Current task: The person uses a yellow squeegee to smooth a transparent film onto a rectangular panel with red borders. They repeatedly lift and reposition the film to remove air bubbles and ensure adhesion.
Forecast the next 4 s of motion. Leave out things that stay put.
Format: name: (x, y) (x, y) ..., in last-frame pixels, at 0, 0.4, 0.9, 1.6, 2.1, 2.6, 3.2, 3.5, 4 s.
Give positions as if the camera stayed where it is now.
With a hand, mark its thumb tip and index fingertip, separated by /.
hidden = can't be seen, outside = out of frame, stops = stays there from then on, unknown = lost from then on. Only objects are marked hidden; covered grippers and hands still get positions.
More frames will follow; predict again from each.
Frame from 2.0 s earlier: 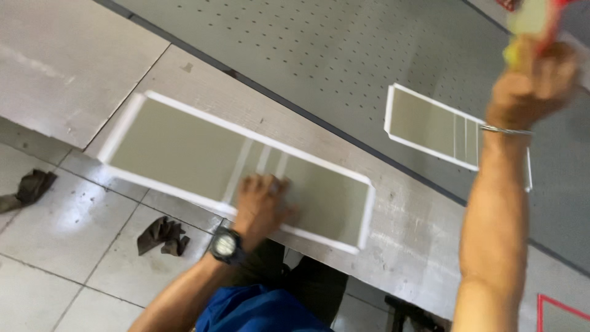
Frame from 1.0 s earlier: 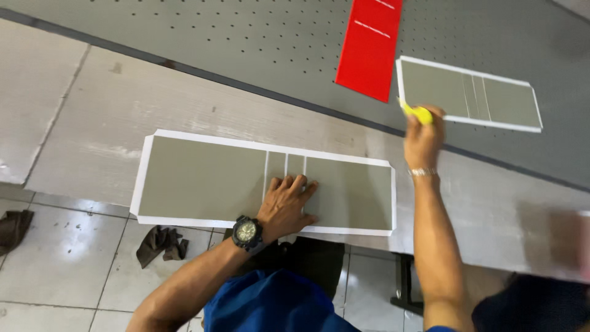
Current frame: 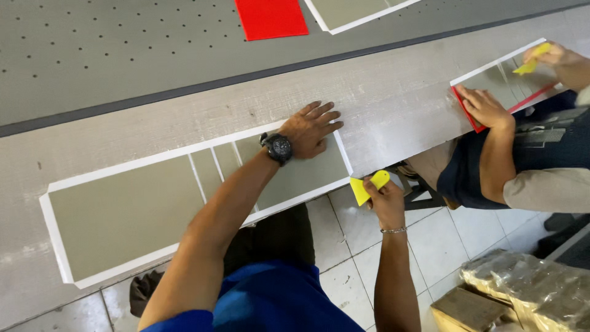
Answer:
yellow plastic squeegee: (369, 186) (354, 147) (345, 147) (361, 184) (338, 111) (334, 114) (316, 122) (323, 164) (272, 147)
left hand: (326, 141)/(340, 123) (323, 147)/(343, 131) (321, 128)/(324, 131) (322, 130)/(330, 131) (302, 136)/(297, 106) (295, 156)/(270, 133) (296, 157)/(279, 147) (294, 162)/(281, 149) (278, 184)/(271, 152)
right hand: (364, 180)/(366, 178) (343, 149)/(351, 154) (340, 151)/(339, 144) (359, 184)/(357, 182) (333, 115)/(340, 116) (330, 119)/(335, 120) (310, 131)/(313, 127) (329, 169)/(318, 161) (286, 152)/(279, 141)

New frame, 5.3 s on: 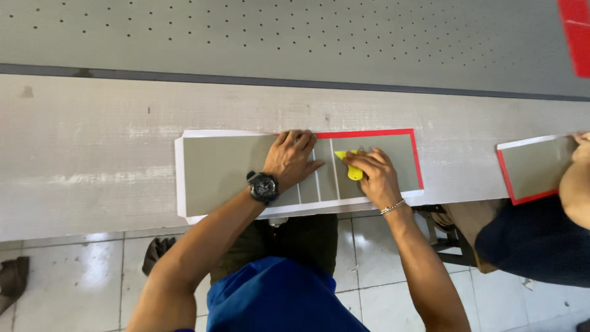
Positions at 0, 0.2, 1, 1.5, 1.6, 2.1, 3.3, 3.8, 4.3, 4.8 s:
yellow plastic squeegee: (350, 164) (353, 139) (327, 137) (382, 155) (385, 150) (337, 158) (332, 135) (283, 165) (290, 123) (468, 153)
grey panel with red folded borders: (302, 172) (302, 173) (301, 169) (305, 171) (314, 169) (358, 170) (354, 169) (355, 171) (355, 171) (349, 175)
left hand: (322, 163)/(316, 136) (315, 172)/(312, 140) (306, 157)/(310, 144) (265, 161)/(253, 131) (276, 159)/(263, 132) (323, 160)/(317, 137) (273, 159)/(265, 123) (273, 159)/(262, 135) (268, 158)/(265, 137) (229, 91)/(225, 91)
right hand: (356, 168)/(345, 158) (354, 145)/(344, 136) (333, 145)/(334, 140) (378, 156)/(378, 152) (381, 150)/(382, 150) (347, 163)/(331, 155) (331, 141)/(330, 137) (289, 166)/(277, 162) (294, 130)/(301, 125) (467, 153)/(469, 156)

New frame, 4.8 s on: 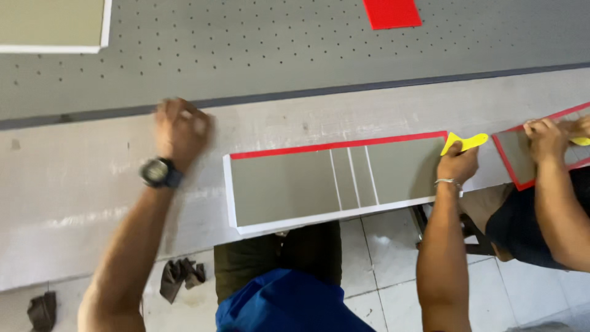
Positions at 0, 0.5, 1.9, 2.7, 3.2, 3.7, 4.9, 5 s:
yellow plastic squeegee: (463, 143) (469, 145) (466, 147) (464, 146) (420, 140) (428, 153) (423, 190) (427, 190)
grey panel with red folded borders: (345, 181) (354, 188) (356, 180) (359, 180) (299, 193) (285, 186) (276, 207) (267, 209)
grey panel with white flaps: (48, 22) (18, 14) (72, 179) outside (106, 233) stops
left hand: (206, 120)/(203, 120) (111, 55)/(86, 43) (136, 135)/(108, 108) outside (336, 187)/(316, 144) (294, 128)/(288, 127) (309, 199)/(319, 184) (300, 198)/(309, 184)
right hand: (461, 143)/(464, 146) (463, 147)/(466, 150) (462, 148)/(464, 152) (463, 147)/(463, 151) (415, 141)/(420, 144) (420, 152)/(418, 152) (416, 192)/(424, 191) (422, 193)/(430, 187)

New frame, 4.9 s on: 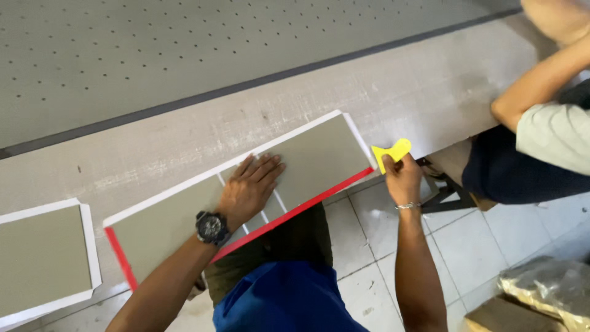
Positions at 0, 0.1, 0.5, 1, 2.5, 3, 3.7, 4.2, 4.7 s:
yellow plastic squeegee: (391, 154) (395, 153) (376, 152) (371, 152) (352, 135) (345, 170) (341, 84) (346, 108) (351, 136)
grey panel with red folded borders: (244, 198) (236, 201) (227, 209) (226, 207) (223, 206) (223, 206) (232, 213) (249, 187) (246, 191)
left hand: (276, 183)/(284, 167) (267, 184)/(274, 168) (320, 150)/(326, 128) (332, 143)/(342, 124) (317, 119)/(327, 111) (318, 125)/(326, 123) (287, 172)/(255, 146) (309, 157)/(291, 135) (304, 166)/(291, 139)
right hand: (384, 157)/(391, 155) (389, 157)/(397, 149) (371, 157)/(379, 154) (368, 155)/(377, 154) (347, 140)/(348, 143) (348, 181)/(345, 175) (337, 93)/(344, 86) (342, 118)/(341, 112) (362, 140)/(347, 131)

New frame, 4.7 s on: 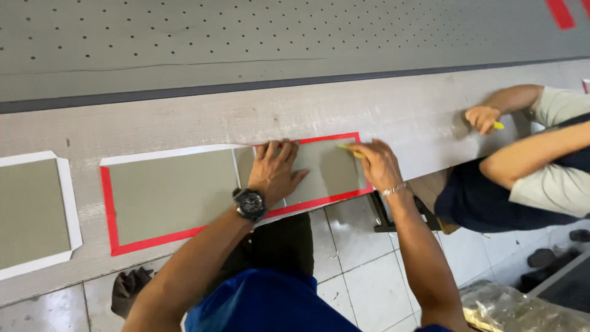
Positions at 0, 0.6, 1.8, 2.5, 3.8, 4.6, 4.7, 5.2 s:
yellow plastic squeegee: (352, 150) (312, 149) (324, 133) (311, 158) (229, 176) (202, 178) (215, 167) (170, 177)
grey panel with red folded borders: (245, 191) (245, 191) (246, 184) (270, 184) (267, 189) stops
left hand: (305, 173)/(296, 145) (301, 174)/(293, 149) (247, 174)/(230, 143) (265, 181)/(259, 155) (221, 189)/(205, 163) (196, 192)/(198, 175) (193, 195)/(198, 179) (195, 266)/(160, 233)
right hand: (361, 156)/(349, 146) (325, 151)/(310, 145) (319, 137)/(318, 128) (319, 163)/(315, 155) (235, 183)/(221, 182) (212, 181)/(202, 175) (218, 172)/(213, 167) (170, 181)/(165, 179)

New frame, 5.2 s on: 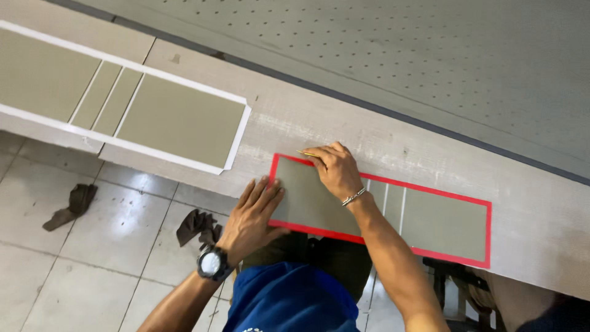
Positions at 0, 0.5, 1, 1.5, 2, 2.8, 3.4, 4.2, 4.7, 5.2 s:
yellow plastic squeegee: (309, 154) (301, 172) (301, 151) (482, 179) (502, 226) (410, 104) (379, 92) (449, 242) (442, 164) (422, 204)
grey panel with red folded borders: (378, 208) (378, 208) (378, 208) (400, 199) (388, 192) (387, 22) (395, 7) (539, 79) stops
grey panel with white flaps: (101, 95) (101, 95) (101, 95) (101, 95) (101, 95) (199, 136) (289, 184) (301, 180) (303, 183) (293, 181)
left hand: (291, 230)/(285, 190) (305, 221)/(298, 179) (305, 223)/(297, 182) (304, 217)/(299, 180) (290, 182)/(291, 158) (265, 162)/(244, 134) (345, 211)/(345, 175) (391, 176)/(408, 171) (399, 183)/(405, 182) (416, 187)/(433, 191)
right hand: (308, 157)/(304, 153) (303, 173)/(295, 168) (297, 152)/(296, 148) (481, 184)/(482, 182) (500, 222)/(498, 222) (413, 104)/(415, 99) (379, 93)/(386, 88) (446, 238)/(449, 242) (435, 167)/(439, 175) (421, 210)/(424, 206)

